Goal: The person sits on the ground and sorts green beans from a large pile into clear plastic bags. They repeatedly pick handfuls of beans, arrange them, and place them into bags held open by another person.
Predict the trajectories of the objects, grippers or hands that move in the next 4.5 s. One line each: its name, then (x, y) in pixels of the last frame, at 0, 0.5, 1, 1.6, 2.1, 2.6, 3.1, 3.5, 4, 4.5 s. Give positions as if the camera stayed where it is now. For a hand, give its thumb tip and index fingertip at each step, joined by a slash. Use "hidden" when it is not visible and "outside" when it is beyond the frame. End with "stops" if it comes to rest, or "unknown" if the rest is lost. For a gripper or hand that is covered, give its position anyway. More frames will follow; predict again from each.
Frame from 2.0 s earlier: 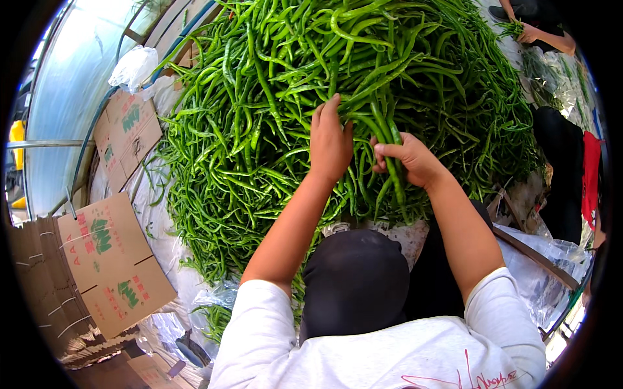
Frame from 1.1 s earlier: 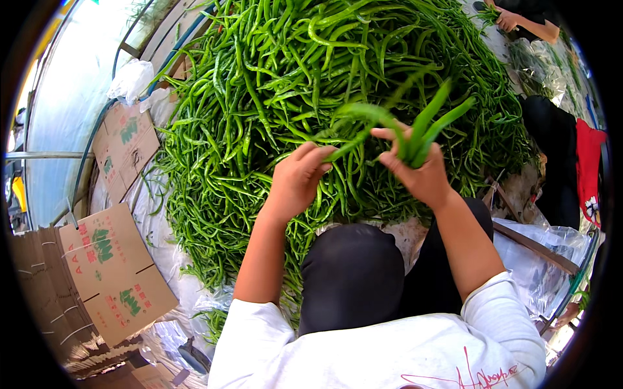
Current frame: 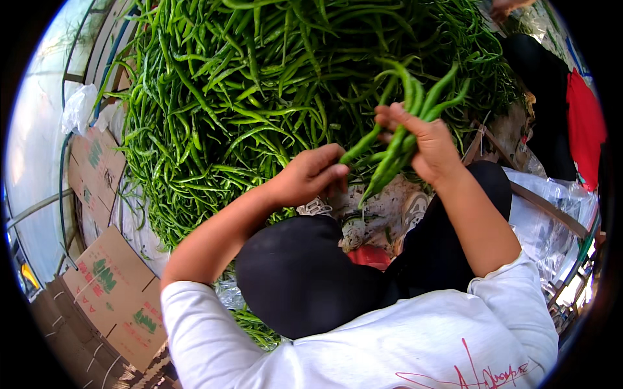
bunch of long green peppers: (407, 131) (478, 103) (502, 88) (495, 85) (502, 98) (485, 91) (434, 117) (500, 102) (515, 104) (523, 107)
left hand: (345, 166)/(344, 170) (370, 91)/(383, 111) (349, 82)/(335, 67) (380, 35)/(375, 25) (354, 104)/(339, 107) (333, 113)/(327, 111) (408, 101)/(403, 76) (367, 67)/(353, 58) (384, 100)/(380, 98) (401, 138)/(405, 131)
right hand: (393, 109)/(395, 109) (468, 95)/(470, 83) (488, 86)/(492, 74) (482, 81)/(476, 74) (506, 82)/(507, 79) (477, 92)/(466, 68) (418, 140)/(402, 113) (503, 89)/(490, 78) (527, 92)/(526, 85) (538, 97)/(536, 91)

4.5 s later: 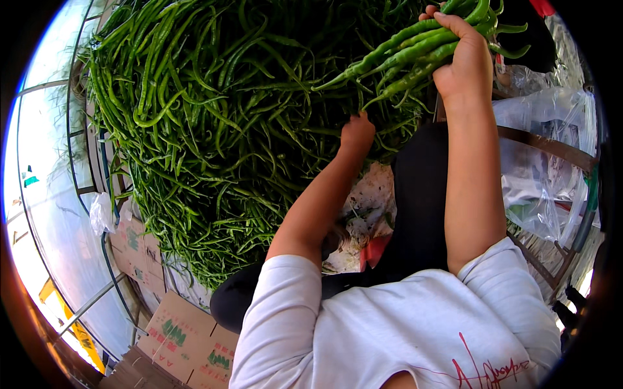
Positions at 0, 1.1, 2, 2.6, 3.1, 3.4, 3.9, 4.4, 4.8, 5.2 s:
bunch of long green peppers: (433, 41) (306, 155) (333, 280) hidden (588, 204) (563, 196) (570, 186) hidden hidden hidden
left hand: (359, 130)/(363, 121) (220, 62)/(231, 58) (330, 324)/(318, 291) unknown
right hand: (442, 15)/(440, 9) (270, 178)/(254, 133) (333, 288)/(315, 329) unknown

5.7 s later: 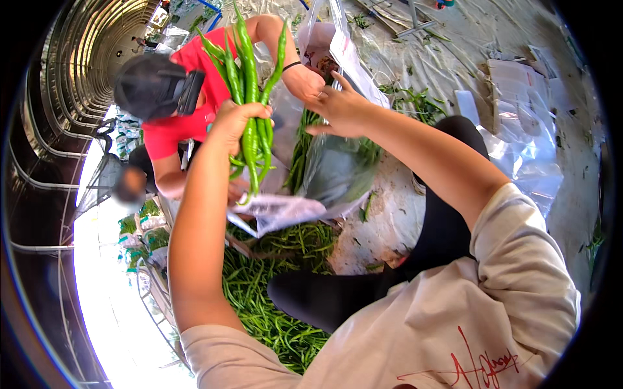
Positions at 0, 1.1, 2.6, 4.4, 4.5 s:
bunch of long green peppers: (249, 112) (330, 122) (340, 119) (341, 125) (340, 125)
left hand: (266, 110)/(267, 108) (343, 119)/(342, 126) (344, 97)/(345, 97) (370, 128)/(358, 102) (367, 131)/(355, 104)
right hand: (312, 130)/(313, 110) (362, 174)/(343, 157) (366, 208)/(347, 184) (347, 206)/(338, 186) (347, 207)/(337, 188)

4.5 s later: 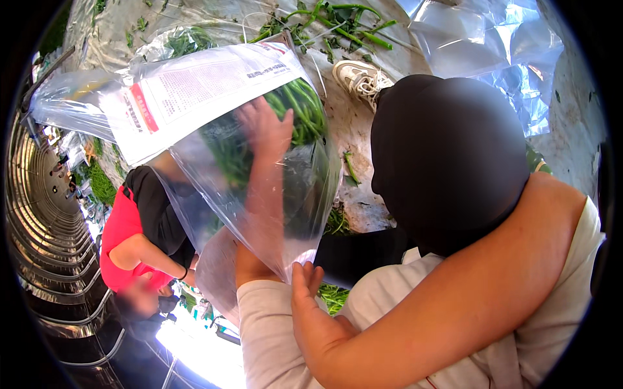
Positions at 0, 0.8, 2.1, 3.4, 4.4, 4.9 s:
bunch of long green peppers: hidden hidden hidden (325, 270) (328, 278) (322, 283)
left hand: (291, 106)/(250, 86) (306, 121)/(277, 89) (359, 315)/(358, 311) (330, 267)/(322, 264) (327, 279)/(320, 281) (320, 283)/(323, 278)

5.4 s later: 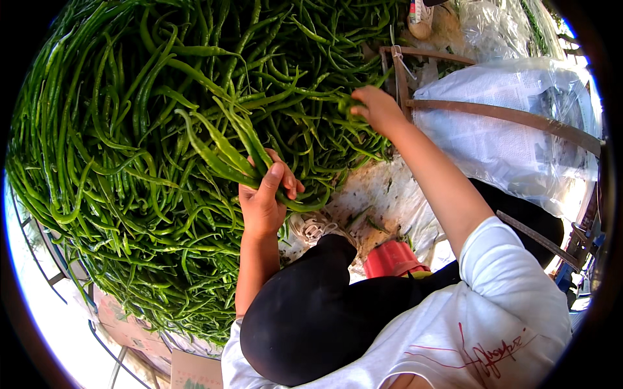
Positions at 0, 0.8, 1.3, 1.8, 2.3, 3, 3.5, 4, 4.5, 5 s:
bunch of long green peppers: (248, 165) (271, 161) (296, 157) (308, 162) (334, 177) (276, 171) (301, 179) (300, 174) (289, 177) (289, 172)
left hand: (276, 163)/(276, 158) (300, 162)/(299, 157) (319, 155)/(316, 151) (334, 162)/(331, 158) (343, 176)/(345, 164) (299, 174)/(295, 165) (315, 191)/(320, 166) (320, 179)/(320, 157) (298, 184)/(301, 154) (298, 181)/(299, 153)
right hand: (356, 115)/(354, 100) (346, 125)/(354, 107) (360, 107)/(365, 88) (356, 169)/(359, 162) (354, 206)/(355, 210) (347, 146)/(352, 141) (349, 171)/(351, 157) (345, 189)/(352, 178) (337, 128)/(344, 123) (337, 123)/(344, 116)

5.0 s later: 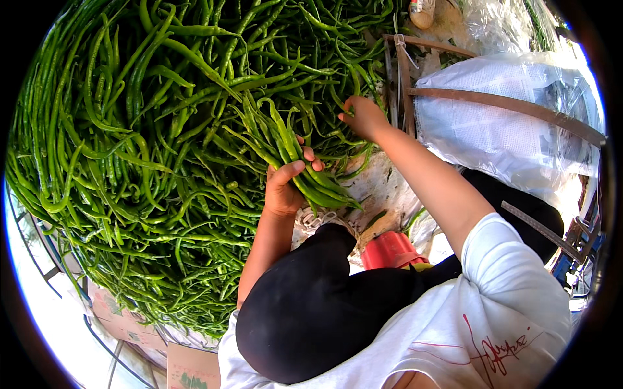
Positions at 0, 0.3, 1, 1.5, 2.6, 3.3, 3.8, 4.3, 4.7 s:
bunch of long green peppers: (290, 156) (289, 157) (277, 162) (273, 165) (346, 374) (487, 388) (422, 299) (421, 262) (474, 385)
single curved green pepper: hidden hidden hidden (387, 162) (496, 276) (530, 329) outside hidden hidden
left hand: (299, 166)/(301, 137) (304, 165)/(305, 136) (291, 169)/(278, 138) (287, 167)/(276, 137) (391, 365)/(398, 321) (503, 373)/(519, 357) (449, 308)/(439, 284) (457, 284)/(409, 232) (494, 377)/(504, 369)
right hand: (340, 109)/(347, 102) (342, 109)/(348, 105) (313, 80)/(318, 60) (362, 126)/(358, 131) (526, 253)/(498, 238) (516, 352)/(525, 341) outside outside (461, 360)/(521, 366)

